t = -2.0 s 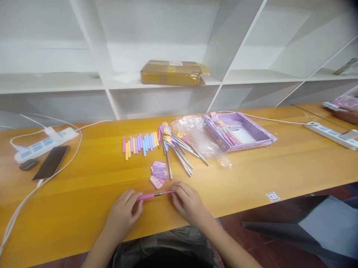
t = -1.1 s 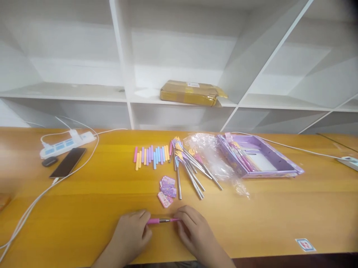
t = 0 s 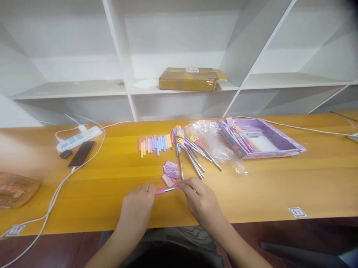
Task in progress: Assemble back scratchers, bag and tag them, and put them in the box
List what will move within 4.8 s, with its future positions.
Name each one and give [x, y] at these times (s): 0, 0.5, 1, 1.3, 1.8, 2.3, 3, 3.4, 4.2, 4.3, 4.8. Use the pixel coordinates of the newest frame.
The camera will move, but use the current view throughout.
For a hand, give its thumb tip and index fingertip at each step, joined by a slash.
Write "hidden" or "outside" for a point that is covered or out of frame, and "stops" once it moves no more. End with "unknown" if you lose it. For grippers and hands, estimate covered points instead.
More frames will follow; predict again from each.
pink telescopic back scratcher: [164, 191] [166, 184] [166, 185] [166, 184] [167, 172] [180, 167] [175, 167] [178, 169] [179, 169] [177, 173] [163, 183]
left hand: [143, 192]/[147, 199] [157, 184]/[159, 182] [158, 183]/[163, 182] [157, 184]/[165, 179] [119, 174]/[134, 171] [117, 168]/[121, 166] [99, 166]/[106, 168] [98, 171]/[105, 172] [116, 173]/[126, 174] [125, 176]/[135, 177] [141, 179]/[150, 184]
right hand: [188, 188]/[175, 184] [188, 187]/[178, 183] [185, 186]/[178, 183] [185, 186]/[178, 182] [223, 175]/[216, 173] [256, 164]/[257, 165] [266, 167]/[260, 164] [270, 167]/[264, 164] [248, 166]/[241, 162] [229, 168]/[221, 164] [187, 183]/[177, 181]

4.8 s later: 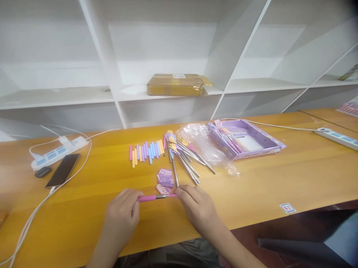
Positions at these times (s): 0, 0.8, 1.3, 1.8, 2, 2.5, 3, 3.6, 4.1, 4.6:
pink telescopic back scratcher: [158, 197] [158, 200] [162, 196] [191, 198] [187, 200] [167, 209] [166, 208] [160, 207] [160, 205] [159, 191]
clear plastic sleeve bag: hidden hidden hidden hidden hidden hidden hidden [224, 162] [198, 160] [151, 156]
left hand: [133, 195]/[143, 199] [144, 203]/[148, 202] [118, 206]/[126, 207] [98, 210]/[100, 210] [97, 219]/[100, 212] [157, 212]/[158, 213] [157, 214]/[161, 213] [153, 211]/[157, 213] [152, 210]/[156, 211] unknown
right hand: [183, 194]/[172, 192] [178, 197]/[172, 197] [208, 191]/[204, 191] [289, 190]/[283, 184] [278, 191]/[273, 185] [193, 202]/[185, 202] [213, 151]/[216, 148] [216, 144]/[216, 144] unknown

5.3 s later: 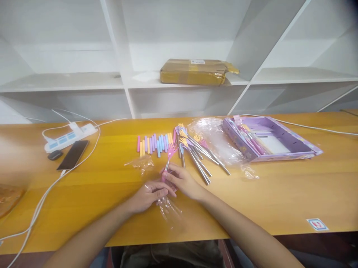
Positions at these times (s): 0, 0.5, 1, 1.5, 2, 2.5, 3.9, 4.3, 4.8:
pink telescopic back scratcher: [166, 168] [184, 158] [182, 157] [174, 164] [171, 167] [154, 164] [142, 165] stops
clear plastic sleeve bag: [157, 190] [129, 165] [124, 162] [117, 160] [122, 161] [120, 156] [124, 162] [128, 162] [136, 165]
left hand: [169, 191]/[175, 198] [140, 160]/[142, 159] [147, 164]/[144, 163] [136, 157]/[136, 160] [148, 165]/[147, 166] [136, 156]/[137, 157] [144, 163]/[147, 165] [144, 164]/[148, 165] [150, 168]/[151, 172]
right hand: [163, 173]/[162, 177] [176, 163]/[173, 163] [186, 160]/[177, 166] [176, 166]/[172, 165] [173, 168]/[169, 167] [169, 171]/[169, 173] [170, 173]/[169, 175] [169, 177]/[168, 179] [164, 181]/[163, 173]

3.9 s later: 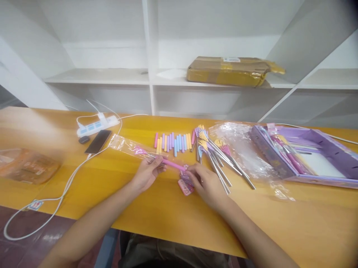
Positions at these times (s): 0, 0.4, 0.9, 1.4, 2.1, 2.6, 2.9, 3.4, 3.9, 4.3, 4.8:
pink telescopic back scratcher: [160, 159] [161, 160] [161, 161] [160, 162] [157, 154] [166, 160] [169, 161] [169, 158] [166, 156] stops
clear plastic sleeve bag: [144, 153] [148, 154] [155, 158] [156, 159] [157, 156] [167, 165] [168, 161] [167, 155] [164, 153] stops
left hand: [163, 158]/[165, 160] [163, 158]/[166, 161] [169, 164]/[168, 167] [170, 165]/[171, 169] [168, 162]/[164, 172] [171, 164]/[174, 166] [175, 170]/[178, 165] [180, 192]/[181, 171] [179, 184]/[176, 154] [179, 183]/[178, 155] [179, 181]/[179, 156]
right hand: [187, 172]/[186, 174] [187, 176]/[185, 178] [182, 179]/[181, 171] [182, 184]/[180, 175] [186, 185]/[182, 169] [184, 196]/[176, 202] [179, 196]/[176, 197] [180, 181]/[179, 181] [184, 180]/[184, 186] [187, 175]/[188, 187] [182, 176]/[187, 183]

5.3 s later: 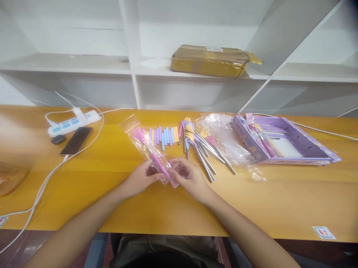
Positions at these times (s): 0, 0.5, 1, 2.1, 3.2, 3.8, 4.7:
pink telescopic back scratcher: [152, 155] [154, 156] [153, 158] [167, 240] [166, 241] stops
clear plastic sleeve bag: [150, 152] [152, 153] [151, 155] [167, 233] [166, 232] stops
purple printed tag card: hidden hidden hidden [179, 163] [179, 162] [180, 160] [172, 226]
left hand: [166, 174]/[165, 158] [168, 177]/[168, 167] [165, 179]/[165, 169] [164, 202]/[163, 199] [163, 197]/[163, 198] [162, 205]/[164, 194] [160, 209]/[167, 193]
right hand: [169, 170]/[168, 165] [168, 170]/[170, 178] [166, 172]/[169, 180] outside [178, 164]/[181, 160] [180, 162]/[182, 158] [181, 224]/[173, 229]

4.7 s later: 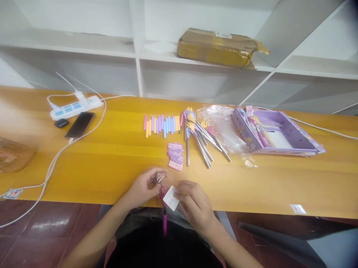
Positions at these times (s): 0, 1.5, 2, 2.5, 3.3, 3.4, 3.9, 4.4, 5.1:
pink telescopic back scratcher: [165, 211] [171, 210] [171, 209] [172, 208] stops
clear plastic sleeve bag: [164, 205] [170, 203] stops
purple printed tag card: [172, 198] [178, 161] [180, 165] [182, 165] [174, 169] [174, 170] stops
left hand: [161, 186]/[167, 173] [165, 188]/[172, 171] [156, 183]/[169, 167] [152, 179]/[172, 167] [148, 177]/[167, 168] [148, 175]/[167, 167] [148, 172]/[168, 166] [144, 171]/[170, 165] [144, 169]/[169, 164]
right hand: [180, 197]/[173, 200] [179, 165]/[180, 166] [183, 168]/[183, 170] [186, 168]/[189, 168] [184, 169]/[180, 167] [184, 169]/[181, 166] [184, 172]/[180, 167] [183, 172]/[177, 168] [179, 180]/[174, 167]

